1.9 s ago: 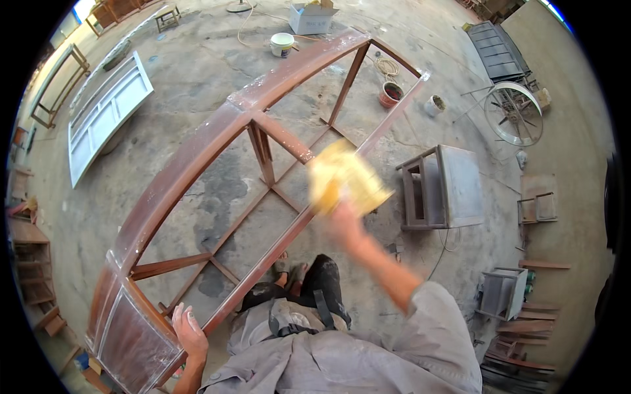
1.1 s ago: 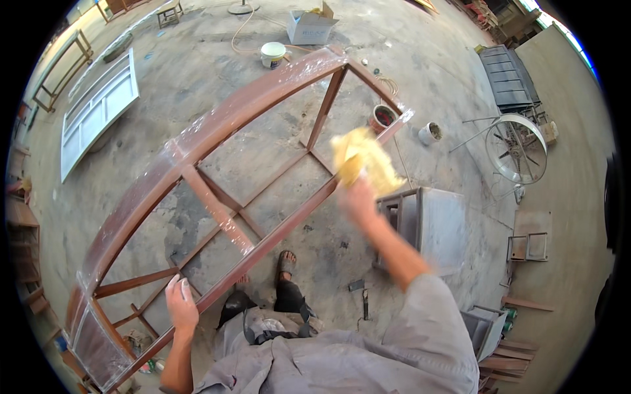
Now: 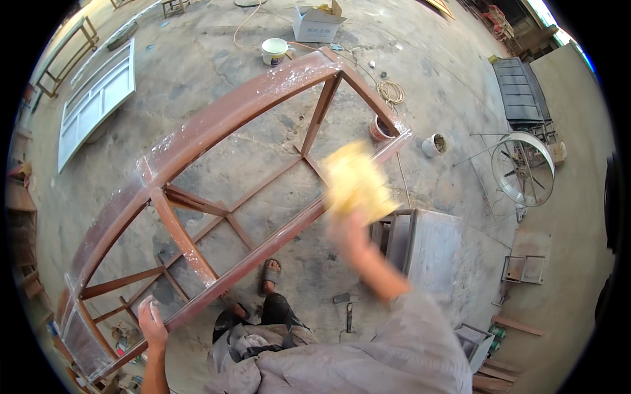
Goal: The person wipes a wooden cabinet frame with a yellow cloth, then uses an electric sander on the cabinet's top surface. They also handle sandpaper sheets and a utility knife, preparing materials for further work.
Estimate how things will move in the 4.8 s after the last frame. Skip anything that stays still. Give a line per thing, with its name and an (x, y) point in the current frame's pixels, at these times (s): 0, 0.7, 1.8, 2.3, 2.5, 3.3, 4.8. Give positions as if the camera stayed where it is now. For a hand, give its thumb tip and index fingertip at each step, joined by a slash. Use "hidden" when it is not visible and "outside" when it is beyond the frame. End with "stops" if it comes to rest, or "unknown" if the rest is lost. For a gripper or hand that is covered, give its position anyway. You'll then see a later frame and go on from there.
yellow sandpaper sheet: (356, 183) (320, 206) (152, 306) (152, 264) (86, 217) (182, 191) (109, 237)
left hand: (152, 306)/(151, 298) (160, 304)/(158, 299) (141, 341)/(154, 313) (140, 278)/(146, 261) (109, 237)/(100, 222) (176, 217)/(175, 195) (114, 261)/(100, 247)
right hand: (333, 209)/(339, 198) (319, 241)/(303, 227) (166, 328)/(165, 319) (204, 259)/(212, 235) (260, 194)/(269, 176) (284, 193)/(286, 179) (284, 181)/(292, 180)

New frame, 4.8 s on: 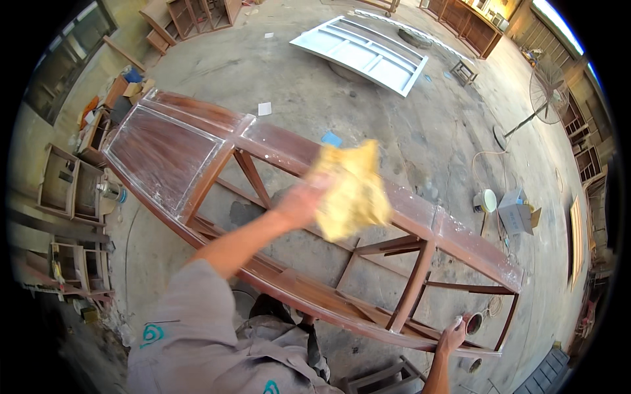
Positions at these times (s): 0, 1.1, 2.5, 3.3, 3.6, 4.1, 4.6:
yellow sandpaper sheet: (350, 190) (335, 183) (441, 237) (489, 258) (509, 261) (521, 275) (512, 320)
left hand: (321, 201)/(331, 179) (354, 214)/(358, 193) (407, 250)/(433, 239) (469, 265)/(483, 258) (497, 273)/(502, 265) (507, 289)/(513, 279) (515, 331)/(513, 325)
right hand: (460, 319)/(458, 320) (457, 318)/(455, 319) (449, 320)/(448, 320) outside (446, 388)/(444, 382) (500, 354)/(502, 348) (519, 317)/(509, 314)

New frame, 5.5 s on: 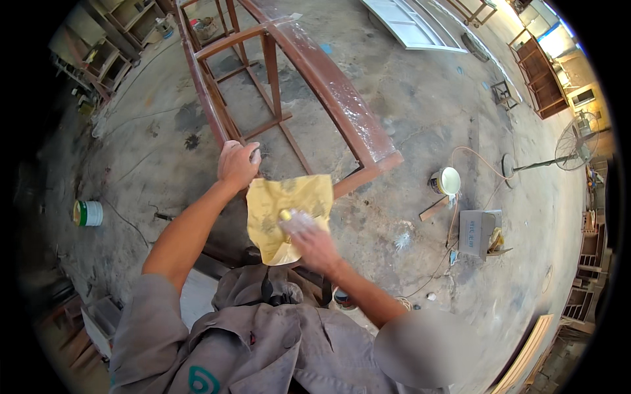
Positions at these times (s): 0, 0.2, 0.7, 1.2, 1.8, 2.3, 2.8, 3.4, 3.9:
yellow sandpaper sheet: (287, 216) (386, 166) (397, 154) (389, 165) (392, 149) (376, 161) (372, 169) (380, 157) (355, 135)
left hand: (257, 152)/(256, 144) (261, 151)/(260, 145) (257, 153)/(256, 146) (257, 152)/(258, 146) (257, 153)/(258, 149) (255, 156)/(257, 151) (256, 161)/(257, 155) (319, 174)/(313, 168) (312, 175)/(311, 177)
right hand: (297, 237)/(289, 218) (367, 203)/(375, 184) (380, 186)/(386, 170) (346, 218)/(347, 197) (379, 181)/(388, 160) (367, 189)/(373, 160) (393, 197)/(378, 173) (405, 169)/(378, 161) (375, 127)/(359, 126)

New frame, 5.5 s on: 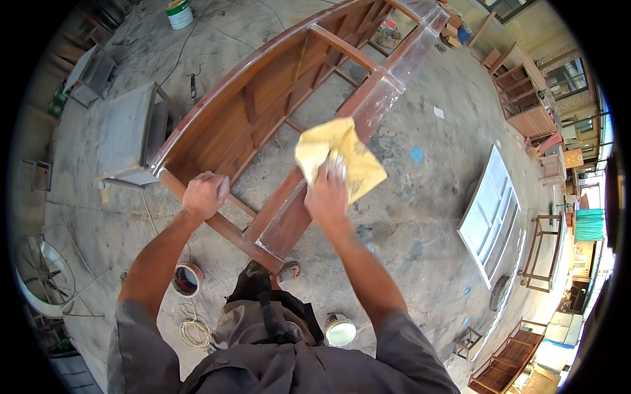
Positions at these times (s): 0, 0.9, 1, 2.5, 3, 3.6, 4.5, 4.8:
yellow sandpaper sheet: (338, 160) (370, 116) (371, 116) (381, 90) (342, 152) (392, 91) (384, 86) (329, 151)
left hand: (224, 184)/(221, 186) (221, 195)/(221, 196) (221, 196)/(220, 197) (271, 193)/(267, 193) stops
right hand: (308, 193)/(318, 171) (348, 122)/(359, 106) (351, 121)/(362, 104) (372, 124)/(368, 116) (349, 166)/(342, 150) (390, 114)/(387, 95) (372, 127)/(366, 120) (351, 171)/(337, 156)

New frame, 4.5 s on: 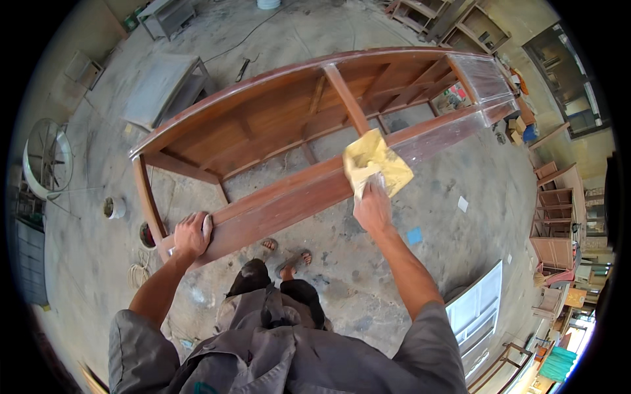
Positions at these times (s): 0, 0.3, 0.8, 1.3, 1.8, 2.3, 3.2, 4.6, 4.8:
yellow sandpaper sheet: (376, 165) (273, 209) (303, 202) (285, 198) (204, 246) (200, 250) (336, 290) (405, 280) (383, 337)
left hand: (208, 218)/(206, 216) (206, 220)/(204, 219) (209, 221)/(207, 220) (219, 236)/(197, 216) (198, 307)/(192, 296) (158, 264)/(151, 252) (249, 260)/(239, 224) (408, 205)/(417, 184) (412, 162)/(425, 142)
right hand: (335, 205)/(334, 194) (283, 238)/(277, 217) (302, 221)/(303, 200) (290, 229)/(284, 213) (222, 269)/(207, 253) (214, 274)/(200, 256) (338, 305)/(341, 303) (404, 294)/(404, 293) (380, 332)/(378, 335)

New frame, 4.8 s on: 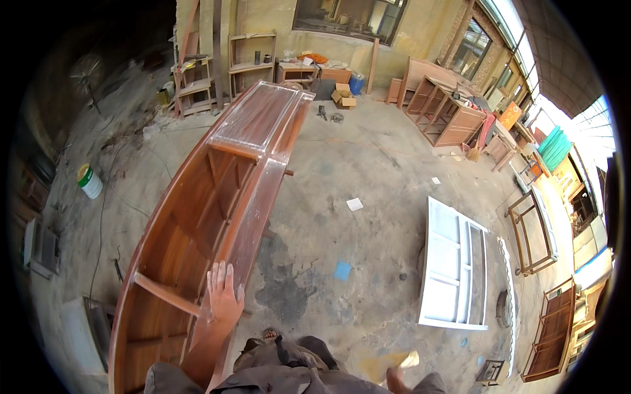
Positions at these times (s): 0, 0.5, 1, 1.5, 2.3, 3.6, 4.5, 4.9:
yellow sandpaper sheet: (390, 363) (387, 271) (373, 180) (393, 215) (351, 102) (323, 86) (297, 75) (285, 71)
left hand: (237, 290)/(227, 268) (276, 211)/(271, 192) (286, 159)/(280, 147) (292, 107)/(288, 98) (273, 96)/(266, 90) (294, 118)/(291, 122) (286, 96)/(284, 99) (285, 87)/(283, 89)
right hand: (384, 364)/(386, 365) (357, 316)/(359, 319) (367, 185)/(368, 191) (380, 214)/(383, 221) (349, 107)/(350, 109) (322, 85)/(322, 88) (298, 73)/(296, 75) (287, 69)/(287, 74)

